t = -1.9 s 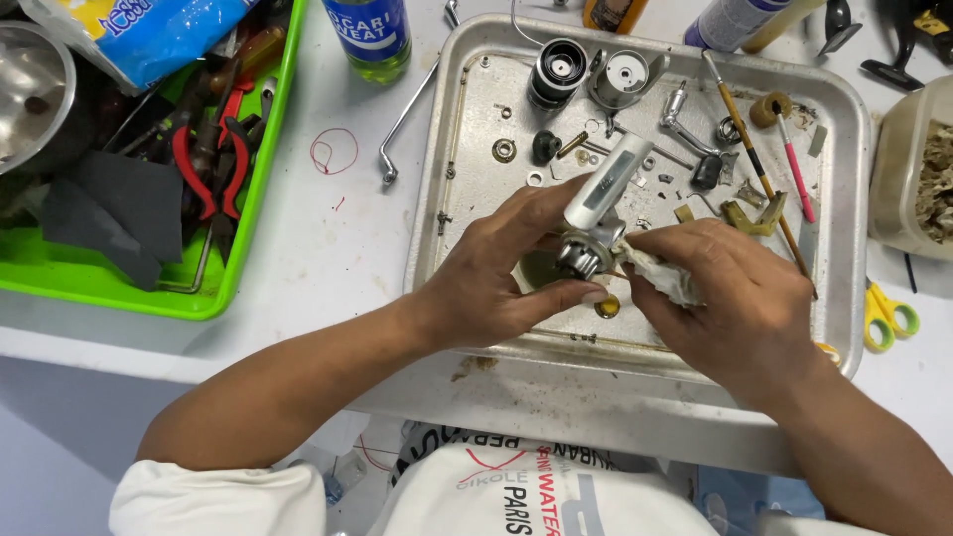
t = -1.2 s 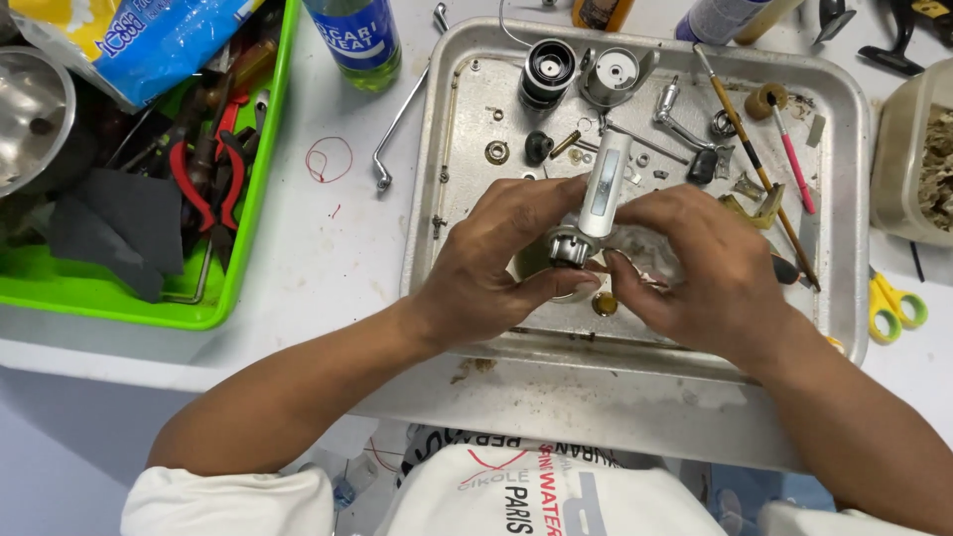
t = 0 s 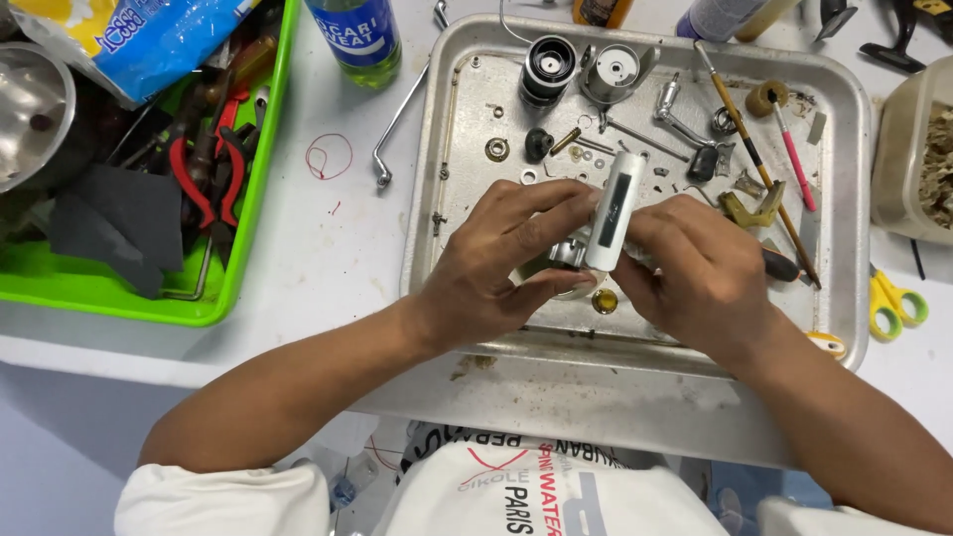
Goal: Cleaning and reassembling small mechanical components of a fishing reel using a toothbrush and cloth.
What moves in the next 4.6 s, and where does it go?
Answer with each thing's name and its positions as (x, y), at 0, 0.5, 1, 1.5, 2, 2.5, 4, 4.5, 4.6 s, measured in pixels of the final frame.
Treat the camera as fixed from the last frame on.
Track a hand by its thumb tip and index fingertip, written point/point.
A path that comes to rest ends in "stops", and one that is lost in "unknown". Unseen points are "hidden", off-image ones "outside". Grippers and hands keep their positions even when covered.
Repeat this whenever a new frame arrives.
silver fishing reel body: (593, 241) (578, 220) (560, 184) (588, 208) (591, 223) (587, 229) (563, 218) stops
crumpled white tissue: (649, 233) (659, 218) (671, 208) (636, 256) (637, 253) (626, 260) (645, 256) (607, 246) (607, 253)
left hand: (591, 283)/(587, 202) (578, 250)/(570, 176) (536, 221)/(531, 112) (577, 264)/(567, 144) (589, 280)/(591, 179) (601, 290)/(597, 182) (589, 282)/(572, 167) (582, 273)/(564, 198) (588, 284)/(573, 198)
right hand: (607, 242)/(614, 222) (638, 222)/(634, 225) (667, 216)/(660, 207) (613, 249)/(619, 222) (623, 250)/(633, 232) (613, 263)/(613, 240) (613, 273)/(617, 244) (601, 270)/(597, 250) (604, 273)/(602, 250)

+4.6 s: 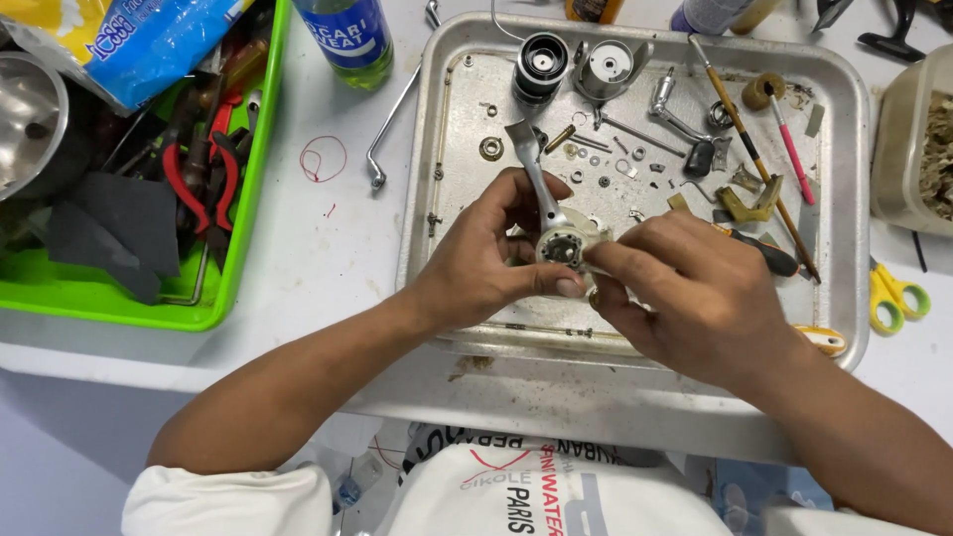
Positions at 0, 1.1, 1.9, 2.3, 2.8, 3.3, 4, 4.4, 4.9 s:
silver fishing reel body: (552, 222) (575, 236) (561, 222) (565, 221) (569, 240) (569, 229) (568, 224) (567, 226) (568, 233)
crumpled white tissue: (599, 253) (677, 253) (589, 276) (624, 266) (647, 263) (670, 244) (681, 240) (710, 217) (636, 236)
left hand: (580, 284)/(565, 199) (550, 222)/(574, 215) (538, 213)/(546, 180) (544, 229)/(547, 201) (561, 256)/(553, 230) (551, 245)/(546, 220) (539, 230)/(537, 206) (538, 229)/(541, 214) (540, 233)/(541, 218)
right hand: (596, 273)/(594, 250) (628, 266)/(642, 243) (565, 271)/(579, 252) (578, 265)/(601, 231) (610, 257)/(615, 243) (642, 244)/(652, 220) (643, 240)/(661, 218) (673, 224)/(694, 203) (627, 237)/(634, 228)

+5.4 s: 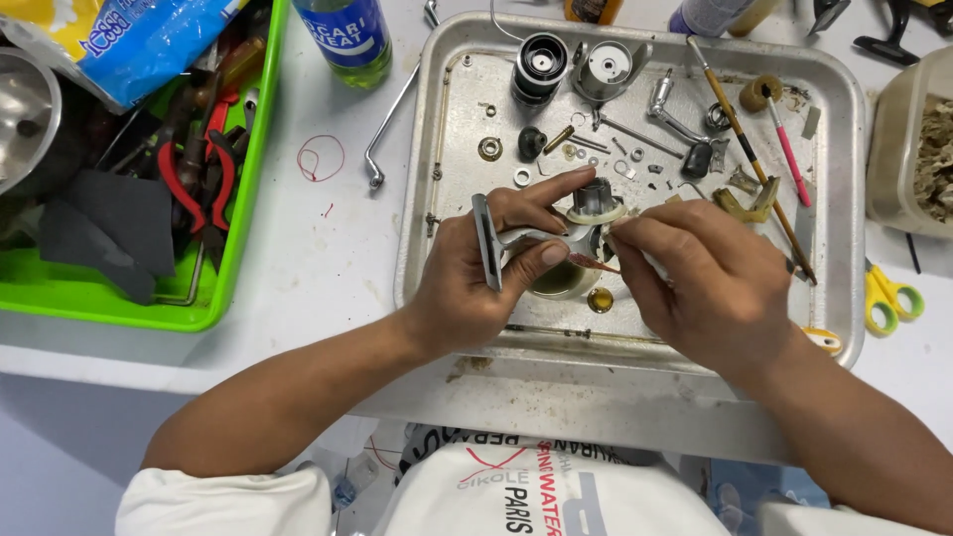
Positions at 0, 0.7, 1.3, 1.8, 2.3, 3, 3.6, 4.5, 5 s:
silver fishing reel body: (573, 238) (567, 230) (567, 233) (567, 226) (574, 239) (568, 238) (556, 208) (578, 253) (564, 241)
crumpled white tissue: (625, 223) (610, 229) (597, 234) (699, 238) (643, 252) (648, 243) (665, 225) (608, 263) (591, 247)
left hand: (564, 251)/(561, 229) (561, 245)/(554, 224) (562, 245)/(558, 223) (543, 221)/(543, 209) (570, 261)/(566, 239) (578, 278)/(571, 262) (551, 234)/(546, 216) (571, 251)/(571, 235) (574, 253)/(590, 223)
right hand: (617, 235)/(624, 225) (601, 241)/(600, 221) (585, 255)/(597, 245) (660, 227)/(673, 210) (617, 237)/(621, 221) (602, 228)/(614, 212) (630, 227)/(642, 203) (611, 282)/(607, 271) (598, 283)/(592, 255)

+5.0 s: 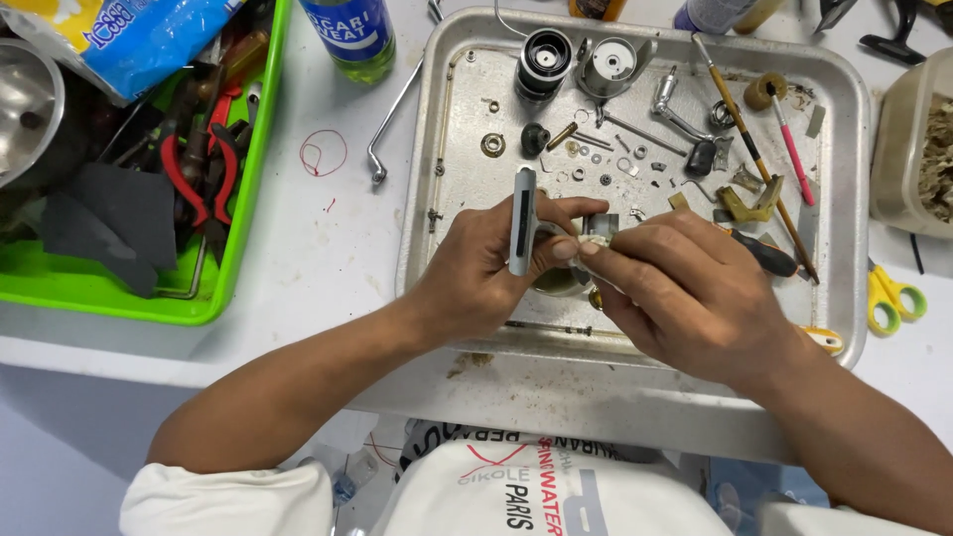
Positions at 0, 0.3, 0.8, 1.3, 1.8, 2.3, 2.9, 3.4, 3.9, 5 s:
silver fishing reel body: (566, 238) (567, 240) (571, 230) (563, 232) (556, 220) (549, 222) (548, 226) (550, 226) (568, 221) (580, 244)
crumpled white tissue: (593, 244) (592, 245) (601, 272) (656, 268) (621, 323) (643, 256) (662, 245) (644, 271) (651, 245) (646, 293)
left hand: (575, 250)/(592, 221) (574, 246)/(597, 209) (554, 220)/(562, 210) (523, 200)/(532, 206) (506, 182)/(518, 187) (502, 179)/(495, 172) (503, 184)/(508, 181) (506, 188)/(509, 185) (512, 203)/(510, 210) (526, 228)/(514, 224)
right hand: (599, 280)/(593, 252) (592, 275)/(596, 256) (608, 293)/(607, 280) (627, 263)/(632, 251) (598, 322)/(589, 310) (631, 259)/(638, 240) (638, 254)/(661, 236) (595, 260)/(625, 241) (617, 237)/(648, 223) (614, 234)/(648, 231)

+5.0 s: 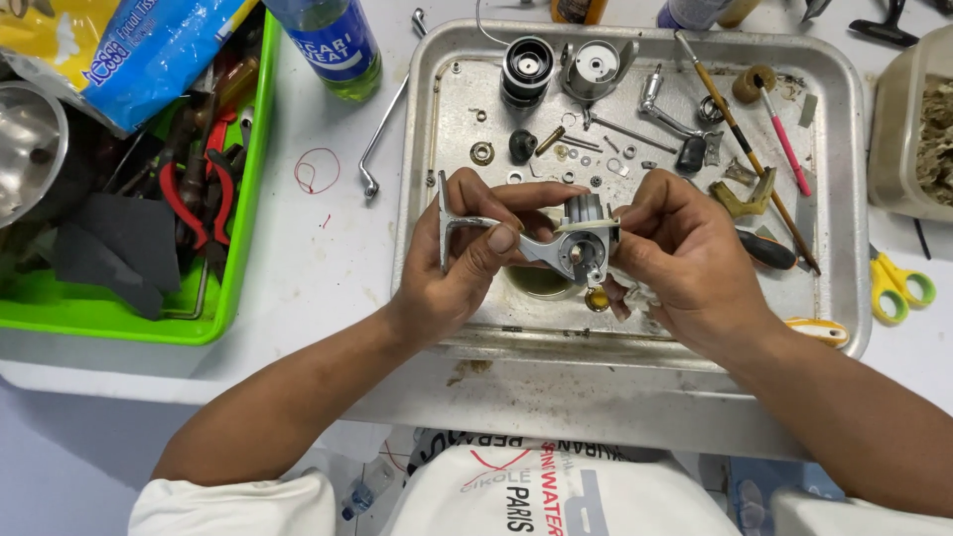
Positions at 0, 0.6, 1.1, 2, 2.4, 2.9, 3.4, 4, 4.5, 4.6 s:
silver fishing reel body: (563, 249) (542, 221) (537, 222) (545, 235) (534, 240) (544, 261) (540, 265) (534, 257) (530, 263) (529, 263)
crumpled white tissue: (637, 293) (630, 236) (629, 247) (626, 272) (644, 253) (634, 263) (637, 262) (655, 235) (593, 268) (592, 268)
left hand: (508, 236)/(498, 232) (487, 189)/(517, 154) (503, 218)/(550, 193) (511, 233)/(553, 212) (493, 208)/(540, 214) (504, 234)/(544, 245) (503, 244)/(542, 253) (495, 244)/(527, 230) (508, 262)/(533, 253) (510, 258)/(542, 253)
right hand: (603, 235)/(637, 232) (605, 238)/(603, 187) (599, 244)/(606, 230) (592, 265)/(611, 246) (623, 269)/(634, 224) (605, 263)/(631, 251) (608, 264)/(638, 250) (628, 246)/(641, 215) (588, 276)/(592, 256) (589, 274)/(592, 257)

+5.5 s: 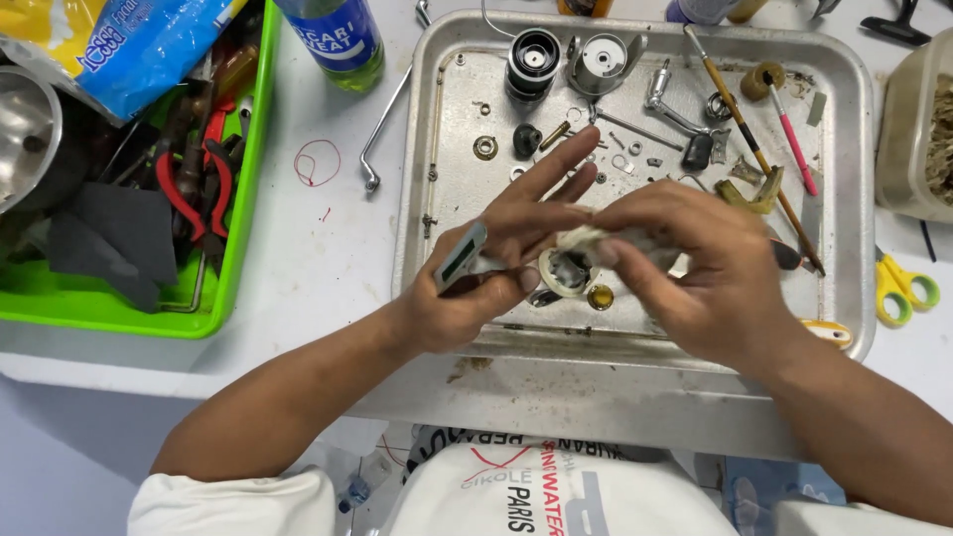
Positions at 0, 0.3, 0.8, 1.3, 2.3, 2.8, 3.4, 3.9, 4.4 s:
silver fishing reel body: (551, 271) (549, 297) (520, 223) (374, 141) (330, 167) (322, 166) (310, 165) stops
crumpled white tissue: (614, 246) (593, 276) (667, 207) (721, 143) (699, 180) (690, 190) (755, 191) (737, 226) (746, 242)
left hand: (542, 280)/(580, 215) (549, 301)/(599, 249) (509, 188)/(550, 152) (378, 103)/(363, 94) (330, 155)/(307, 134) (401, 114)/(374, 95) (460, 143)/(444, 118) (467, 151)/(457, 128) (471, 144)/(456, 129)
right hand: (600, 253)/(601, 224) (577, 290)/(563, 274) (654, 219)/(655, 195) (704, 141)/(716, 118) (682, 184)/(682, 170) (691, 186)/(691, 170) (740, 184)/(747, 181) (740, 233)/(742, 228) (905, 105)/(918, 99)

